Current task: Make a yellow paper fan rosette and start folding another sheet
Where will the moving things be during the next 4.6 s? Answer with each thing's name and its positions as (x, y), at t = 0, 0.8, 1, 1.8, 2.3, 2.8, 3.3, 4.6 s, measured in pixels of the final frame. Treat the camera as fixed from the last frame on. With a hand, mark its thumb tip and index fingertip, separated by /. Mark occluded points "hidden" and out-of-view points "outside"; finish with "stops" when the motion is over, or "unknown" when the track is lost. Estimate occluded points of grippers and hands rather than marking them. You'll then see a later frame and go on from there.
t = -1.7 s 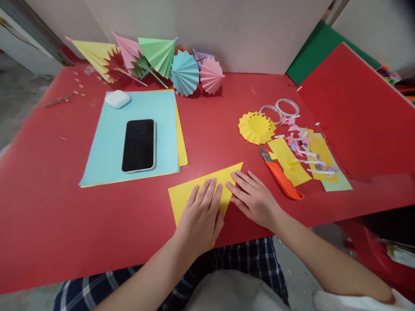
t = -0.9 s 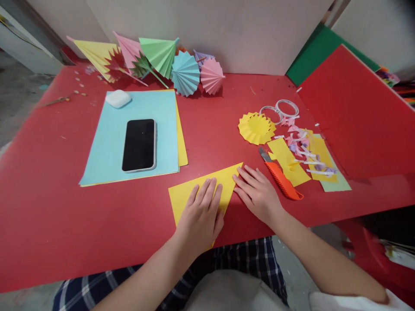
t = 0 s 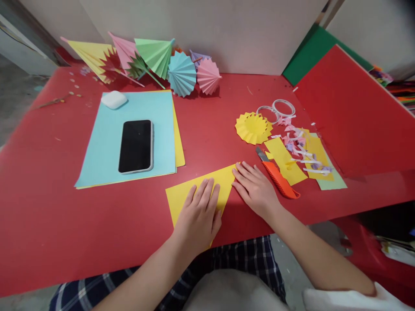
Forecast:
right hand: (237, 182)/(233, 168) (230, 195)/(223, 182) (229, 198)/(222, 182) (229, 198)/(221, 185) (230, 197)/(222, 184) (230, 201)/(222, 184) (227, 205)/(219, 182) (227, 203)/(221, 180)

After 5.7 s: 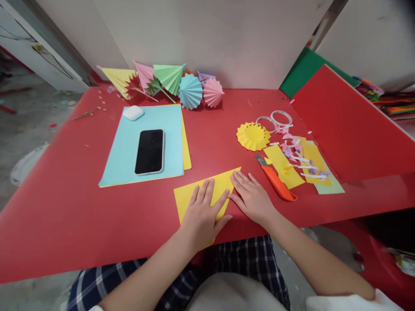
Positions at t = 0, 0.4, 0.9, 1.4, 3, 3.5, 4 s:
folded yellow paper sheet: (202, 205) (201, 206) (201, 207) (201, 204) (205, 200) (205, 202) (202, 221)
left hand: (228, 214)/(228, 191) (230, 217)/(229, 191) (218, 193)/(215, 185) (164, 145)/(139, 133) unknown
right hand: (231, 195)/(229, 178) (231, 189)/(235, 169) (224, 188)/(234, 168) stops

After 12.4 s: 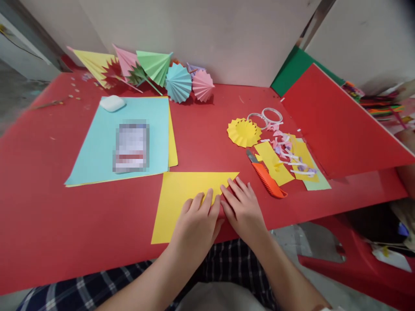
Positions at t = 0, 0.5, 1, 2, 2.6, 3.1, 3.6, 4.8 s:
folded yellow paper sheet: (189, 202) (189, 201) (199, 202) stops
left hand: (219, 214)/(220, 198) (221, 214)/(221, 196) (231, 226)/(228, 203) (233, 232)/(230, 207) (209, 211)/(206, 186) (212, 216)/(207, 185) (206, 207)/(207, 187) (230, 225)/(220, 211)
right hand: (226, 201)/(221, 187) (232, 192)/(231, 177) (231, 202)/(225, 191) (216, 198)/(208, 184) (217, 198)/(207, 184) (217, 198)/(206, 184) (218, 200)/(207, 185) (216, 208)/(208, 182)

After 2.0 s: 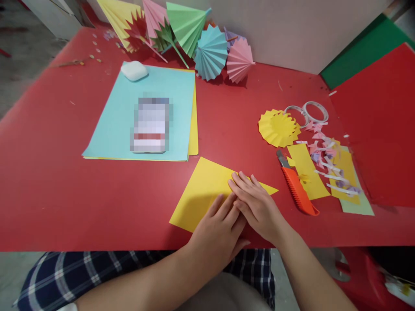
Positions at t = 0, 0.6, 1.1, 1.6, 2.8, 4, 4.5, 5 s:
left hand: (250, 241)/(248, 212) (227, 214)/(226, 185) (230, 220)/(228, 184) (223, 209)/(227, 185) (248, 234)/(238, 215) (209, 274)/(206, 240) (214, 230)/(216, 212) (233, 200)/(233, 178)
right hand: (236, 201)/(228, 182) (236, 200)/(227, 182) (237, 200)/(226, 182) (236, 201)/(227, 183) (232, 209)/(229, 180) (234, 209)/(227, 182) (232, 212)/(227, 183) (231, 215)/(230, 184)

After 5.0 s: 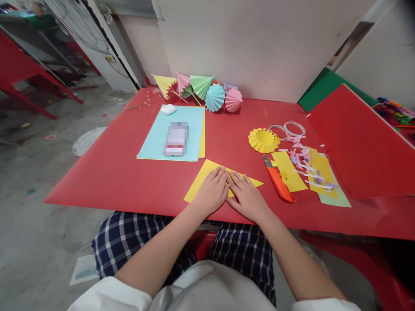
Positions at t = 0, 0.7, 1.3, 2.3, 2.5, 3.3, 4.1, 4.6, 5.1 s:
right hand: (227, 197)/(226, 176) (226, 197)/(226, 178) (228, 200)/(231, 179) (237, 191)/(234, 178) (237, 192)/(234, 178) (232, 194)/(230, 179) stops

